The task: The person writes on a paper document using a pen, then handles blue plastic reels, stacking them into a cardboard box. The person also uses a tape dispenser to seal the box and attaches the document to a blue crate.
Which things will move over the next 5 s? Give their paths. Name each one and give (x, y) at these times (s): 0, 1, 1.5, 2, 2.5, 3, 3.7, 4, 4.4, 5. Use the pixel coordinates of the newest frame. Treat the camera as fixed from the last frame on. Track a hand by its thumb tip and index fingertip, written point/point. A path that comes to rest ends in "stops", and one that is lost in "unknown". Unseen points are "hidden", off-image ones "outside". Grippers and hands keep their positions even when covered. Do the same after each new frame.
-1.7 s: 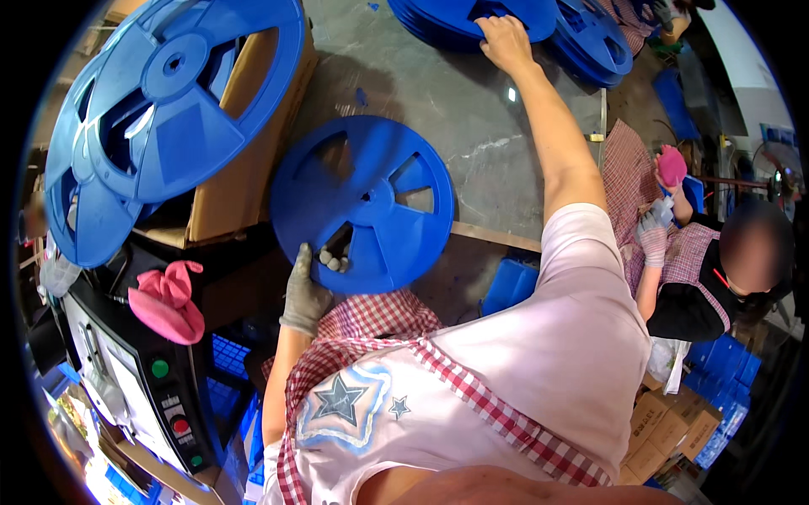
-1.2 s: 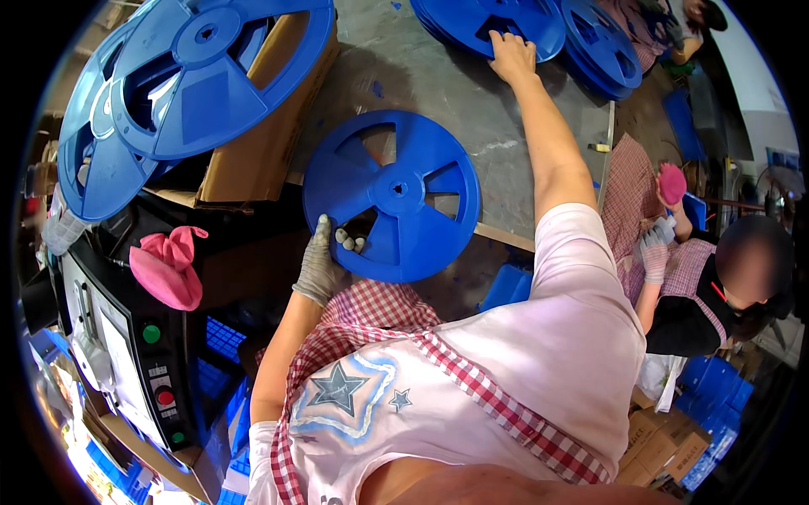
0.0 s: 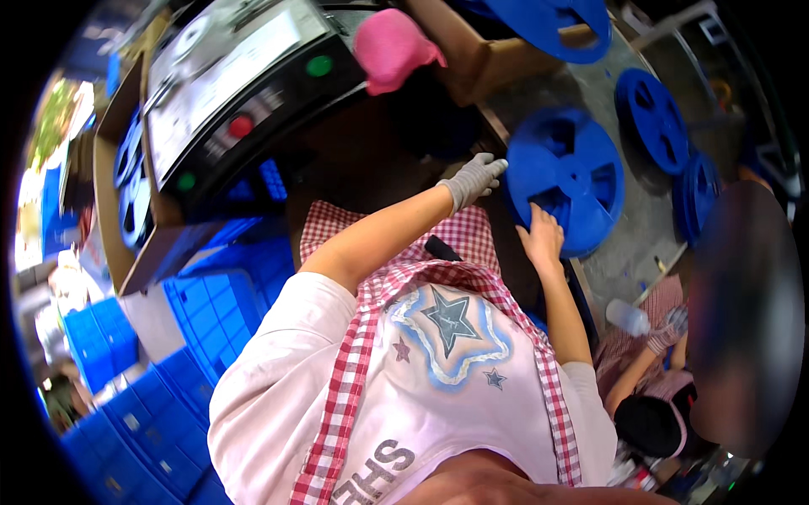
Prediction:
blue plastic reel disc: (568, 179) (512, 127) stops
pink cloth: (392, 49) (389, 35) (371, 27) (371, 27) (371, 27) hidden hidden hidden hidden hidden
white paper label: (240, 63) (231, 64) (255, 232) (150, 231) (169, 391) (291, 478) outside outside outside outside
left hand: (507, 164)/(506, 165) (182, 128)/(182, 108) (200, 275)/(195, 269) (113, 284)/(140, 232) (164, 407)/(166, 393) (293, 488)/(285, 475) outside outside outside outside
right hand: (520, 226)/(533, 202) (395, 40)/outside (231, 190)/(238, 191) (143, 222)/(137, 206) (137, 338)/(131, 325) (172, 387)/(176, 394) unknown

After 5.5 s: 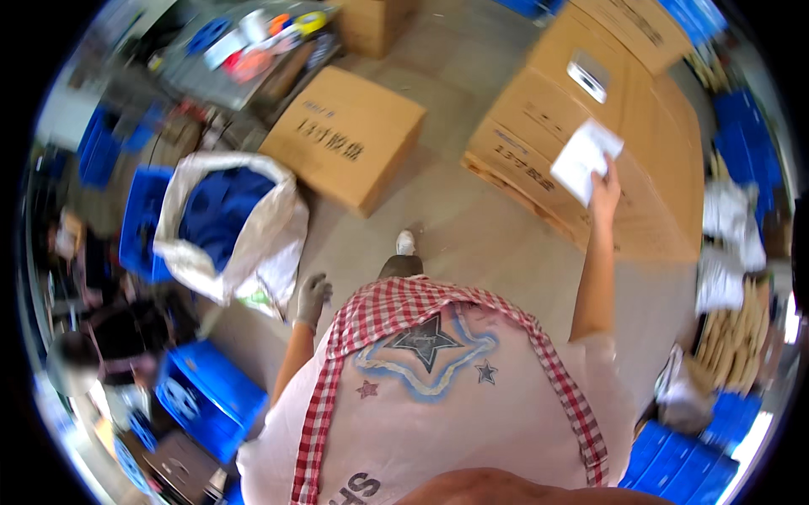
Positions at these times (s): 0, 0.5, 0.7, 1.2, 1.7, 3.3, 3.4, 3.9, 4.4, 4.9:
white paper label: (585, 160) (628, 115) stops
orange and blue tape dispenser: (281, 27) (281, 27) (281, 27) (281, 27) (281, 27) outside outside (289, 17) (274, 34) (275, 30)
strip of clear tape: hidden hidden hidden hidden hidden (260, 16) (257, 15) outside (234, 36) (245, 30)
left hand: (326, 277)/(327, 270) (346, 168)/(347, 165) (341, 226)/(340, 224) (363, 171)/(364, 173) (399, 141)/(405, 147) (248, 30)/(248, 33) (236, 34)/(238, 39) outside (224, 37)/(224, 43) (227, 41)/(229, 36)
right hand: (592, 169)/(603, 150) (633, 142)/(640, 135) (646, 121)/(657, 122) (388, 7)/(383, 6) (271, 29)/(267, 30) outside outside (289, 16)/(278, 21) (283, 30)/(274, 31) (248, 23)/(240, 38)

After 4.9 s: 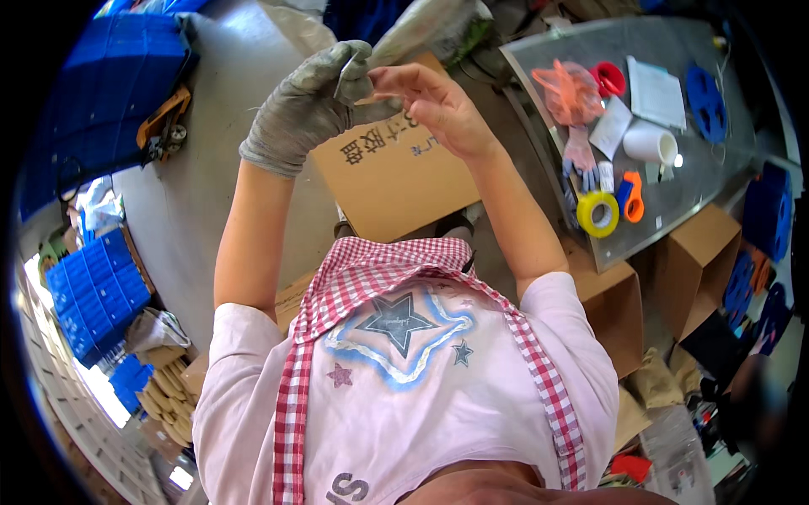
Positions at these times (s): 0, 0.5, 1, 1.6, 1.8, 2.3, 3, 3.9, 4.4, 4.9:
white paper label: hidden hidden (234, 398) (234, 398) (234, 398) (256, 385) (159, 373) (130, 332) (119, 299) (104, 251)
strip of clear tape: (370, 96) (159, 118) (130, 203) (123, 255) (123, 273) (126, 316) (136, 367) (115, 335) (99, 291) (91, 256)
left hand: (312, 59)/(353, 60) (140, 129)/(144, 119) (131, 211)/(135, 203) (166, 319)/(169, 326) (205, 372)/(216, 392) (263, 398)/(277, 414) (164, 388)/(167, 377) (137, 351)/(135, 341) (128, 325)/(119, 305) (107, 265)/(110, 262)
right hand: (409, 108)/(383, 83) (177, 121)/(182, 115) (129, 188)/(130, 182) (118, 256)/(114, 251) (123, 298)/(118, 296) (147, 362)/(141, 364) (135, 369)/(132, 375) (119, 336)/(113, 334) (109, 300)/(105, 295) (92, 257)/(90, 255)

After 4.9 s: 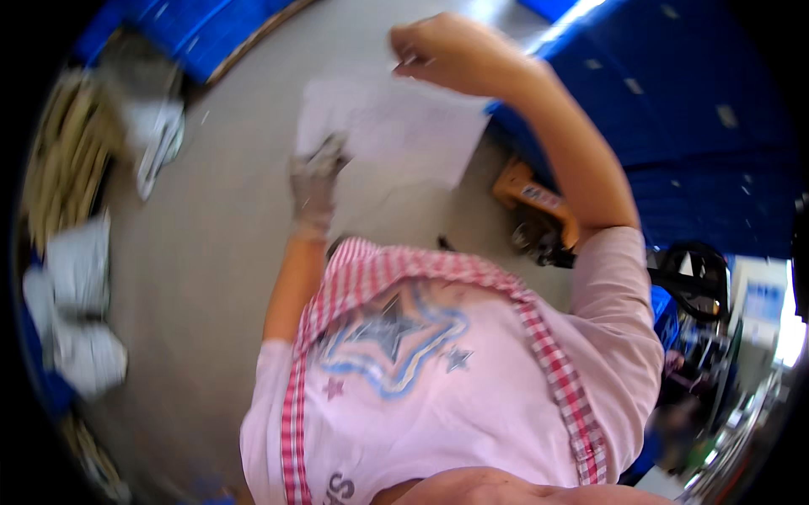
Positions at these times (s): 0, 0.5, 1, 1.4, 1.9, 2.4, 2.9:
white paper label: (389, 129) outside outside outside hidden hidden hidden
strip of clear tape: (407, 61) outside outside outside hidden hidden hidden
left hand: (327, 146)/(328, 137) outside outside outside unknown
right hand: (398, 75)/(409, 56) outside outside outside unknown

